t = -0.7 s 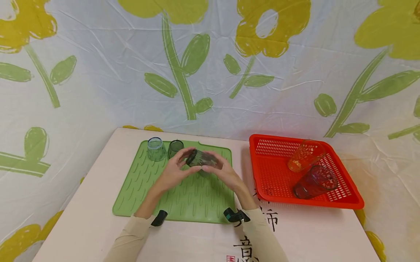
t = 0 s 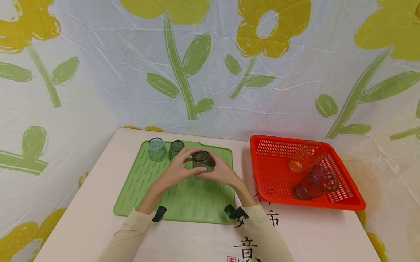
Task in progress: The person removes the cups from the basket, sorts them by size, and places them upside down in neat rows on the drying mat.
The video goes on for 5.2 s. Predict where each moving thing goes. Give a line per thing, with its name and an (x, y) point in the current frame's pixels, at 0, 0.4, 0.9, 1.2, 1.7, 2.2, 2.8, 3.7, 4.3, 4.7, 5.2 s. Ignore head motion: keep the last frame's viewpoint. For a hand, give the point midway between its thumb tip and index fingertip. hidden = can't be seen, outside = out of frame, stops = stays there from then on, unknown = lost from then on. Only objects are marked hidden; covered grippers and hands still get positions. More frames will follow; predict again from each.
small dark gray glass: (203, 162) (204, 158) (207, 152) (207, 150) (204, 149) (199, 150) (197, 152) stops
left hand: (203, 160) (196, 158) (182, 160) (173, 162) (160, 164) (147, 166) (140, 166) stops
right hand: (198, 165) (198, 161) (203, 151) (204, 148) (201, 148) (196, 149) (195, 151) (203, 154) (212, 153) (226, 150) (258, 149)

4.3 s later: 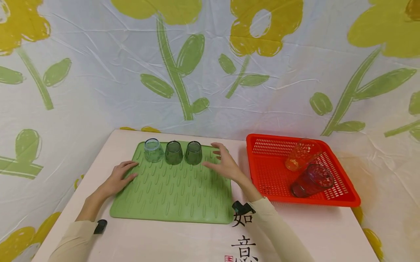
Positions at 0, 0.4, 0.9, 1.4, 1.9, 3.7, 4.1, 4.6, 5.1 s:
small light blue glass: (318, 177) (318, 177) (318, 177) (318, 177) (318, 177) (320, 175) (329, 164) (339, 159) (347, 155)
right hand: (208, 153) (222, 150) (253, 149) (292, 147) (328, 150) (317, 171) (329, 164) (341, 157) (348, 150)

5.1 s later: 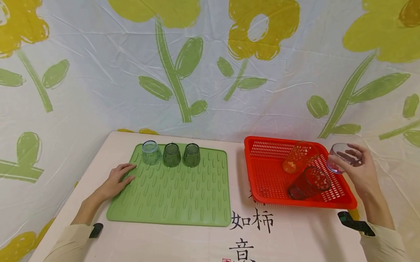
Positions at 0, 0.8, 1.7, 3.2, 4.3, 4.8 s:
small light blue glass: (343, 158) (315, 155) (269, 157) (213, 161) (209, 166) (208, 168)
left hand: (134, 172) (134, 172) (141, 169) (202, 164) (203, 162) (212, 167)
right hand: (344, 153) (312, 147) (267, 151) (211, 155) (209, 165) (203, 170)

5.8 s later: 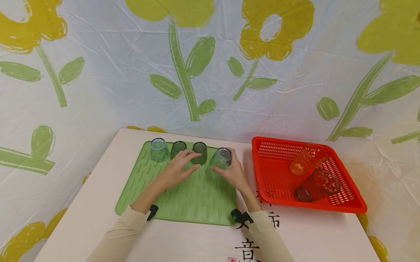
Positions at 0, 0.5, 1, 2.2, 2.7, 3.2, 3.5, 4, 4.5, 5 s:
left hand: (201, 162) (177, 164) (158, 165) (142, 164) stops
right hand: (218, 159) (223, 153) (224, 151) (223, 153) (227, 155) (235, 153) (250, 153) (282, 158) (318, 162) (334, 172)

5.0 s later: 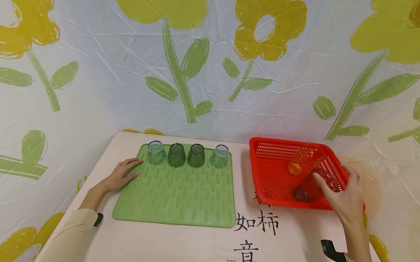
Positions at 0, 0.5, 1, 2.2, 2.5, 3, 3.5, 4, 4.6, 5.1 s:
tall dark gray glass: (312, 188) (312, 188) (313, 185) (314, 175) (307, 171) (286, 164) (261, 161) (241, 161) (222, 163) (213, 165)
left hand: (139, 169) (140, 169) (140, 168) (141, 168) (146, 167) (156, 164) (170, 164) (186, 165) (204, 170) (207, 174)
right hand: (332, 172) (329, 181) (325, 183) (320, 167) (312, 163) (290, 157) (262, 153) (241, 154) (221, 156) (216, 156)

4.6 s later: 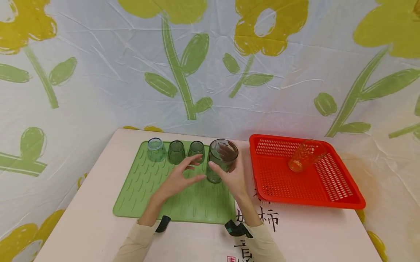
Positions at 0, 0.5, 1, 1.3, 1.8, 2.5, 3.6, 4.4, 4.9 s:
tall dark gray glass: (221, 159) (213, 161) (209, 164) (208, 168) (205, 172) (203, 169) (178, 176) (168, 185) (169, 185)
left hand: (204, 167) (207, 171) (197, 168) (193, 163) (207, 165) (201, 161) (161, 161) (143, 160) (140, 163)
right hand: (221, 153) (215, 152) (221, 159) (215, 170) (202, 177) (196, 170) (172, 177) (161, 186) (164, 187)

